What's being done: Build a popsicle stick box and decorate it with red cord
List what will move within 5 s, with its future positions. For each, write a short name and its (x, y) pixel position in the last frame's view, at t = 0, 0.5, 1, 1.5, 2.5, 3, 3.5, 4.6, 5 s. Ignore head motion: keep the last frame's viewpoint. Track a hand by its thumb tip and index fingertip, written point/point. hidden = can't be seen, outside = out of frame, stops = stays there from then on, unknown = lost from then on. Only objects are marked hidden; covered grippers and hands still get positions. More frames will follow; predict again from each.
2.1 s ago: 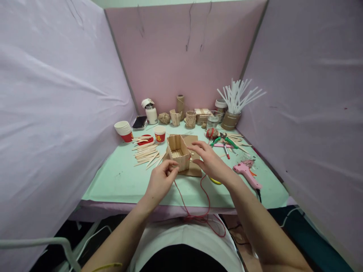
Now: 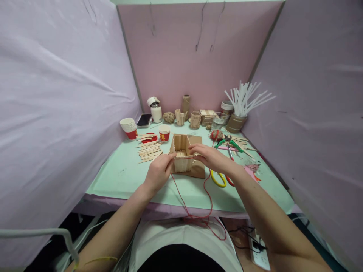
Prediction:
popsicle stick box: (181, 153) (181, 153) (181, 153) (184, 159) stops
red cord: (185, 206) (185, 205) (185, 205) (184, 203) (183, 200) (180, 201) stops
left hand: (172, 160)/(177, 156) (172, 160)/(177, 156) (172, 159)/(177, 155) (173, 151)/(176, 151) (172, 147)/(174, 145) (179, 144)/(177, 147) stops
right hand: (194, 156)/(189, 156) (194, 156)/(189, 157) (192, 158)/(190, 159) (192, 148)/(189, 147) (189, 143)/(186, 143) (190, 142)/(186, 142) (187, 143)/(186, 143) (181, 145)/(185, 141) (185, 146)/(187, 137)

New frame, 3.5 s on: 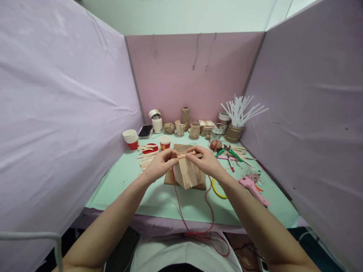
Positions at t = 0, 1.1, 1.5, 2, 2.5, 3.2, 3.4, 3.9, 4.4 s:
red cord: (181, 213) (180, 213) (181, 213) (182, 212) (182, 212) (184, 214) (184, 215) (184, 214) (186, 219)
left hand: (179, 160)/(179, 157) (180, 159)/(181, 158) (179, 157)/(179, 158) (182, 153)/(181, 156) (183, 151)/(185, 155) (188, 155)/(189, 158) (189, 155)/(190, 158) (188, 154)/(188, 159) (185, 155)/(182, 161)
right hand: (188, 154)/(187, 153) (182, 156)/(186, 152) (186, 157)/(188, 148) (187, 162)/(185, 152) (188, 163)/(185, 152) (193, 153)/(192, 153) (192, 153)/(191, 155) (193, 153)/(191, 155) (203, 157)/(201, 155)

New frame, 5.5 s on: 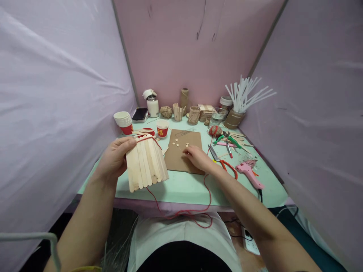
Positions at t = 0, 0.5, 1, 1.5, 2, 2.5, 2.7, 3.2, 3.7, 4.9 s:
popsicle stick box: (146, 162) (149, 164) (162, 159) (188, 158) (188, 161) (189, 162) (188, 162) (190, 161) (179, 152) (187, 155)
red cord: (159, 209) (160, 211) (159, 202) (164, 199) (164, 199) (164, 199) (164, 199) (165, 199) (185, 215) (167, 200)
left hand: (138, 141)/(138, 147) (143, 143)/(141, 150) (158, 137)/(159, 143) (186, 140)/(184, 147) (188, 142)/(185, 148) (187, 142)/(185, 149) (178, 137)/(184, 147) (180, 146)/(179, 150) (201, 158)/(195, 158) (176, 159)/(178, 156)
right hand: (186, 155)/(183, 156) (192, 163)/(184, 161) (187, 138)/(184, 135) (197, 137)/(192, 137) (192, 141)/(191, 141) (191, 139)/(188, 143) (193, 137)/(188, 143) (199, 140)/(195, 139) (204, 157)/(202, 152) (191, 165)/(186, 168)

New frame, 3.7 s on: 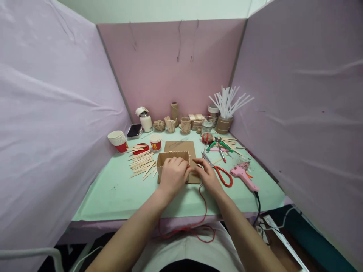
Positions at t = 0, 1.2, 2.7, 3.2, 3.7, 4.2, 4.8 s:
popsicle stick box: (172, 164) (179, 166) (181, 168) (181, 168) (180, 168) (180, 168) (181, 172)
red cord: (181, 229) (161, 215) (176, 230) (166, 226) (167, 222) (169, 217) (166, 215)
left hand: (192, 167)/(187, 168) (168, 171)/(170, 168) (168, 179)/(171, 180) (165, 177)/(167, 179) (168, 176)/(162, 168) (173, 179)/(163, 152) (174, 170)/(170, 159)
right hand: (195, 166)/(194, 161) (183, 176)/(179, 179) (181, 201)/(179, 186) (203, 173)/(202, 168) (194, 175)/(197, 160) (189, 178)/(190, 156) (187, 173)/(186, 159)

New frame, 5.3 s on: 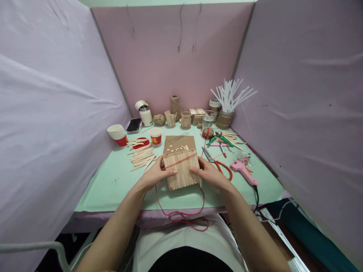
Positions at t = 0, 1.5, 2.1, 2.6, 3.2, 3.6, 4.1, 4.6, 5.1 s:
popsicle stick box: (181, 169) (182, 159) (182, 162) (182, 163) (182, 163) (180, 164) (185, 164) (184, 161) (182, 159)
red cord: (164, 212) (170, 207) (169, 210) (169, 210) (169, 210) (168, 211) (170, 209) (162, 201) (170, 203)
pink hot glue gun: (243, 170) (243, 170) (242, 169) (240, 160) (217, 163) (199, 169) (219, 154) (221, 156) (221, 184)
left hand: (179, 170)/(171, 155) (176, 151)/(173, 155) (177, 155)/(170, 153) (177, 159)/(170, 152) (178, 161)/(167, 149) (178, 162)/(166, 149) (180, 162)/(167, 143) (180, 167)/(168, 144) (182, 171)/(171, 149)
right hand: (189, 168)/(188, 158) (191, 153)/(192, 150) (238, 173)/(248, 171) (239, 164)/(235, 164) (217, 169)/(208, 170) (202, 177)/(194, 178) (216, 158)/(209, 157) (217, 161)/(209, 156) (217, 195)/(209, 185)

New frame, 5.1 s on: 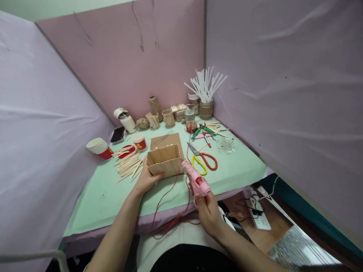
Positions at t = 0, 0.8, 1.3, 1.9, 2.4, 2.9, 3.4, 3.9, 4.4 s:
pink hot glue gun: (196, 179) (191, 175) (193, 173) (193, 173) (193, 173) (192, 174) stops
left hand: (166, 173)/(153, 152) (166, 172)/(153, 157) stops

